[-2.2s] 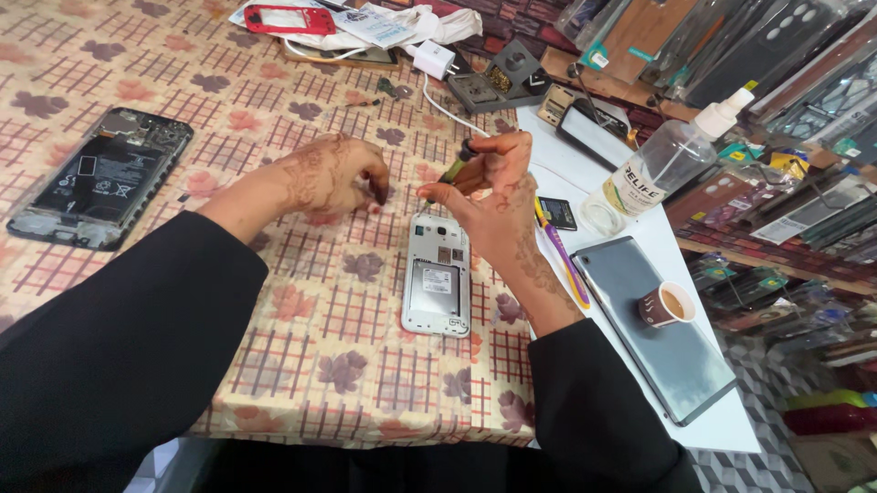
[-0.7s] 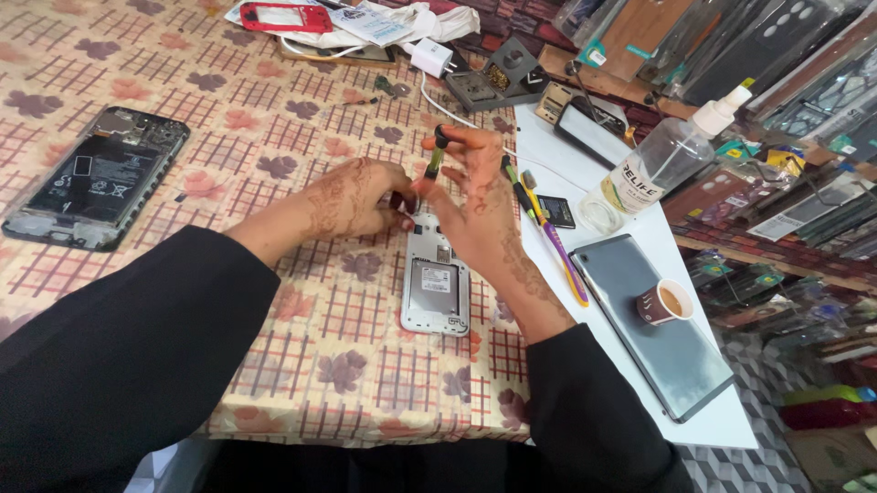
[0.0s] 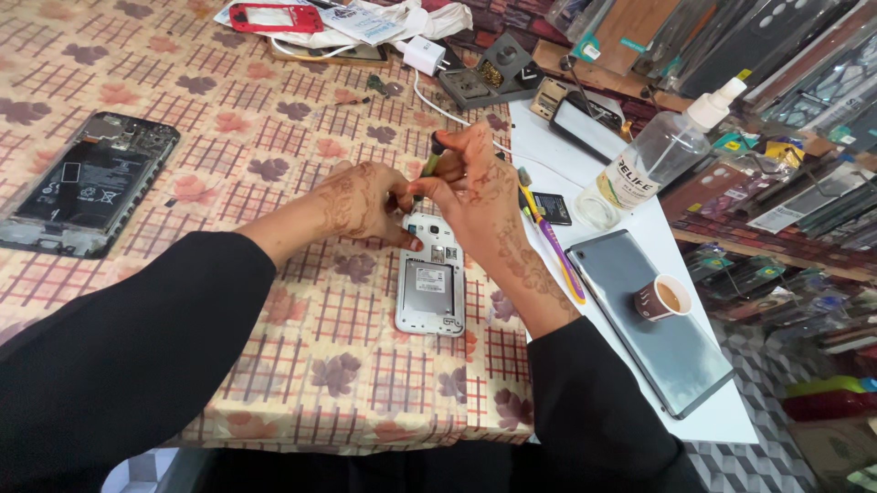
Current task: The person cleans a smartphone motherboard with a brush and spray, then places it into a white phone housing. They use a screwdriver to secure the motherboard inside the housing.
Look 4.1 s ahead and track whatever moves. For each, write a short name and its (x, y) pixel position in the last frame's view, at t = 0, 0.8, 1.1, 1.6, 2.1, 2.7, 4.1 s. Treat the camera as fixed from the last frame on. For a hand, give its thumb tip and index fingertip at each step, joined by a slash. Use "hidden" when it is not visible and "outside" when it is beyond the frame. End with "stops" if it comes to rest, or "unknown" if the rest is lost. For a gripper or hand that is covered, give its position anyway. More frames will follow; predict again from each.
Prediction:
green and black screwdriver: (430, 166) (440, 171) (455, 166) (468, 169) (441, 205) (455, 197) (508, 185)
left hand: (413, 254)/(393, 220) (379, 218)/(407, 208) (384, 219)/(410, 208) (379, 222)/(409, 209) (378, 221)/(408, 210) (383, 220)/(406, 215) (424, 277)/(443, 214)
right hand: (424, 184)/(449, 152) (425, 190)/(461, 154) (448, 182)/(486, 134) (450, 185)/(502, 142) (430, 225)/(479, 169) (443, 215)/(496, 166) (503, 190)/(548, 162)

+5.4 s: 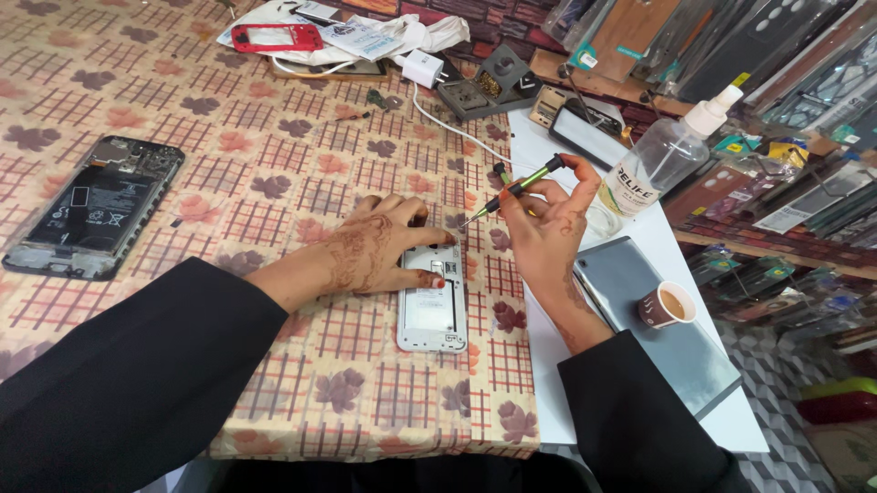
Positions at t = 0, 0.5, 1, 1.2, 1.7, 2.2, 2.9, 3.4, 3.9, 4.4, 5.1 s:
green and black screwdriver: (517, 188) (505, 191) (500, 193) (495, 191) (479, 199) (481, 198) (490, 195) (481, 199) stops
left hand: (429, 287)/(447, 242) (429, 287)/(442, 240) (431, 287)/(440, 239) (432, 287)/(437, 235) (380, 193)/(380, 170) (372, 197)/(378, 180) (436, 293)/(432, 239) (435, 294)/(433, 239) (431, 281)/(431, 231) (335, 217)/(343, 202) (359, 228)/(362, 224)
right hand: (508, 197)/(562, 160) (495, 206)/(545, 160) (489, 204)/(538, 159) (484, 207)/(528, 158) (478, 202)/(504, 174) (476, 205)/(515, 174) (486, 205)/(520, 174) (485, 206)/(511, 169) (478, 203)/(505, 164) (488, 200)/(501, 173) (473, 202)/(509, 161)

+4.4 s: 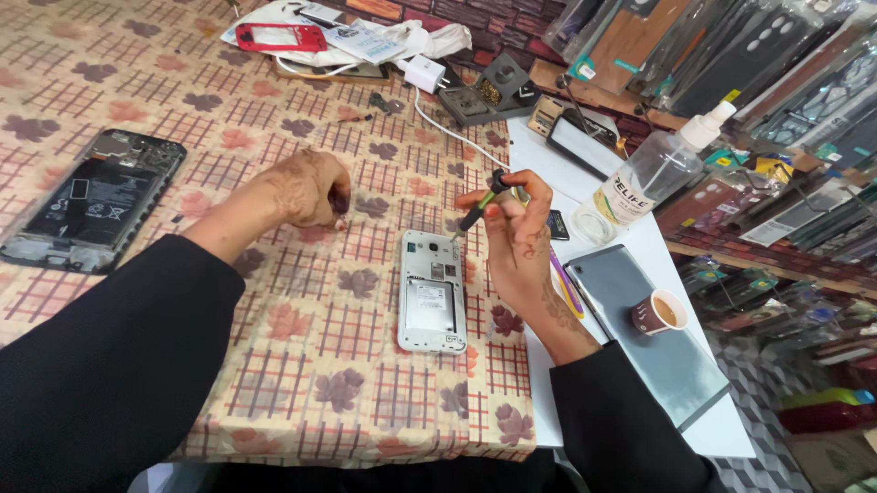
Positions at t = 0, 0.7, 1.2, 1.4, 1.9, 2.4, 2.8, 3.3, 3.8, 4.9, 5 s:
green and black screwdriver: (481, 204) (484, 199) (479, 204) (479, 207) (485, 201) (492, 207) (492, 204) (446, 232) (465, 247) (451, 248) (450, 248)
white phone housing: (432, 292) (432, 292) (432, 292) (432, 292) (432, 292) (432, 292) (432, 292) (432, 292) (429, 295) (424, 271) (424, 272)
left hand: (335, 218)/(343, 203) (359, 229)/(362, 225) (381, 253)/(390, 244) (354, 251)/(371, 229) (348, 253)/(355, 242) (400, 255)/(393, 230) (400, 224)/(403, 207) (376, 226)/(403, 213) (413, 267)/(411, 217) (410, 292)/(434, 215) (412, 292)/(434, 216)
right hand: (491, 206)/(505, 181) (476, 208)/(513, 169) (465, 226)/(503, 185) (469, 218)/(498, 185) (470, 211)/(514, 180) (469, 215)/(525, 189) (477, 211)/(534, 178) (435, 245)/(486, 208) (458, 255)/(499, 197) (438, 254)/(487, 196) (435, 255)/(484, 198)

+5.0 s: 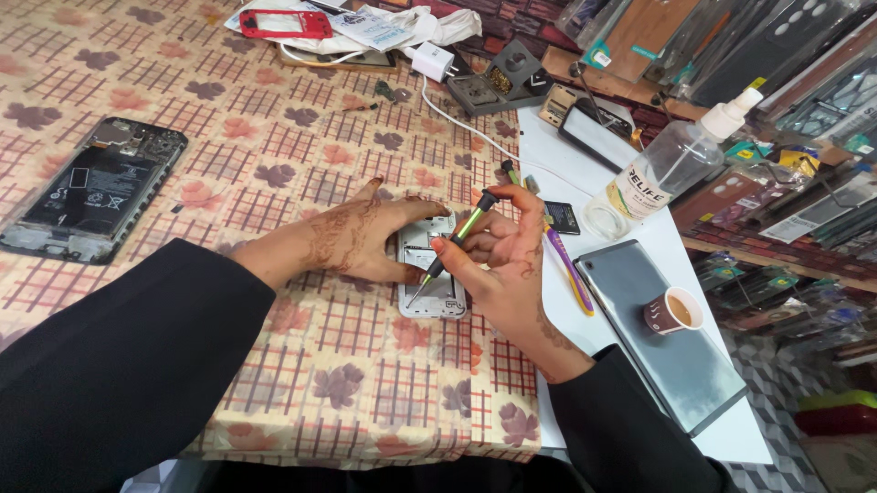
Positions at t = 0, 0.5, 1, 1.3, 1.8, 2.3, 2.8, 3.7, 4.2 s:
green and black screwdriver: (456, 241) (455, 242) (457, 240) (455, 241) (457, 240) (477, 244) (455, 252) (446, 261) (420, 287)
left hand: (418, 285)/(441, 208) (423, 279)/(447, 209) (413, 297)/(444, 210) (410, 306)/(447, 214) (403, 316)/(449, 224) (395, 310)/(446, 222) (396, 305)/(447, 223) (348, 216)/(360, 201) (356, 224)/(359, 208)
right hand: (441, 248)/(492, 190) (442, 246)/(488, 188) (444, 245)/(491, 188) (442, 246)/(489, 189) (443, 248)/(490, 189) (466, 243)/(528, 195) (442, 265)/(493, 208) (444, 273)/(482, 230) (415, 304)/(436, 273)

